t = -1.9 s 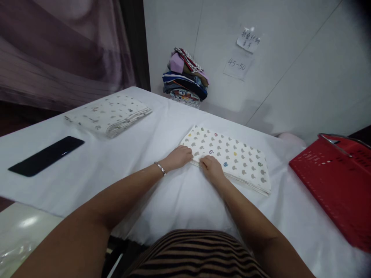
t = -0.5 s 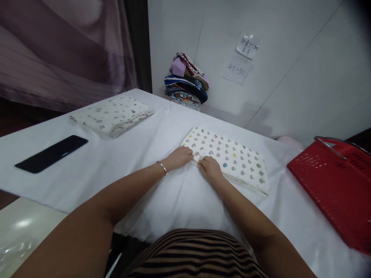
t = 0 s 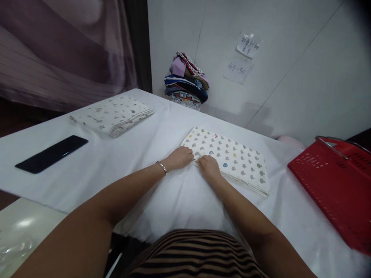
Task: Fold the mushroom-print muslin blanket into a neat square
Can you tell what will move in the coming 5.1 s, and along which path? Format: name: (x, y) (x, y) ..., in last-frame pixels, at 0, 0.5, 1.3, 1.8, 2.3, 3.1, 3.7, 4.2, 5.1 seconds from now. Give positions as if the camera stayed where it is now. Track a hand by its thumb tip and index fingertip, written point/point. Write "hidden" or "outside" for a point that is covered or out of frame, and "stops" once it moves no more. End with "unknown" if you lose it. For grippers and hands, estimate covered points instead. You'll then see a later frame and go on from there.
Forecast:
left hand: (191, 159)/(189, 160) (190, 161)/(189, 162) (189, 160)/(189, 161) (188, 157)/(189, 158) (186, 152)/(187, 152) (183, 154)/(185, 154) (179, 152)/(184, 151) (185, 153)/(183, 157) (182, 156)/(182, 158)

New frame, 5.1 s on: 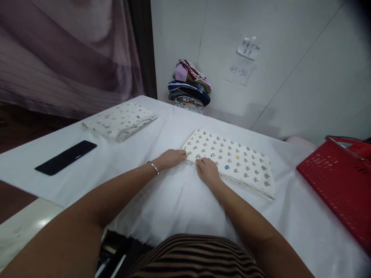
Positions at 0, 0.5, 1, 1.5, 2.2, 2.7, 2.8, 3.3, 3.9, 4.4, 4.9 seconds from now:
right hand: (198, 166)/(196, 162) (198, 165)/(196, 162) (198, 166)/(196, 162) (198, 166)/(196, 162) (198, 166)/(196, 162) (198, 166)/(196, 162) (198, 166)/(196, 162) (198, 166)/(197, 162) (198, 166)/(197, 163) (192, 158)/(189, 158) (190, 161)/(189, 160)

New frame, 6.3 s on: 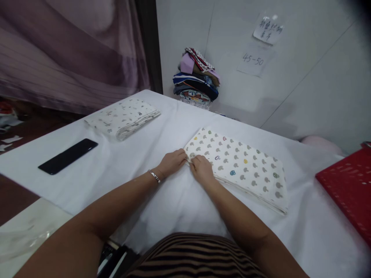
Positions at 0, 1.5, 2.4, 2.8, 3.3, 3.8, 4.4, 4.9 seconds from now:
right hand: (191, 163)/(191, 163) (253, 193)/(247, 187) (217, 172)/(215, 175) (217, 172)/(216, 174) (217, 173)/(216, 176) stops

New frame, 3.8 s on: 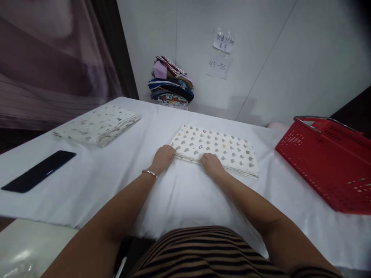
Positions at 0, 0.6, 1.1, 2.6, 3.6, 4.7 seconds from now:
left hand: (173, 154)/(176, 154) (173, 154)/(176, 154) (173, 154)/(176, 153) (195, 162)/(197, 161) stops
right hand: (204, 161)/(202, 163) (204, 161)/(202, 164) (203, 162)/(202, 164) (226, 164)/(224, 166) (225, 166)/(224, 167) (227, 166)/(226, 170)

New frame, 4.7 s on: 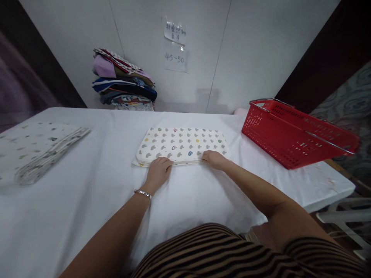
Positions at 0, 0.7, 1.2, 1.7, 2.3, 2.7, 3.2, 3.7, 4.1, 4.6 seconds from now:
right hand: (204, 160)/(204, 164) (203, 161)/(203, 163) (204, 161)/(202, 162) (227, 157)/(224, 159) (222, 159)/(222, 162) stops

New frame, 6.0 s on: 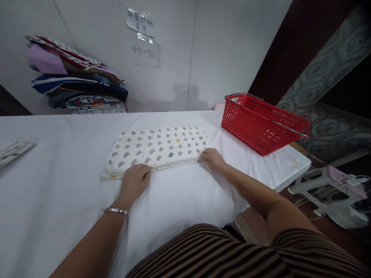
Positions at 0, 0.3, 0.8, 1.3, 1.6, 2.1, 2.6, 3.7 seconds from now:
right hand: (202, 157)/(200, 158) (200, 158)/(200, 160) (200, 157)/(199, 159) (201, 160)/(200, 160) (202, 159)/(200, 159) (203, 159)/(199, 158) (210, 149)/(213, 155) (210, 154)/(213, 156)

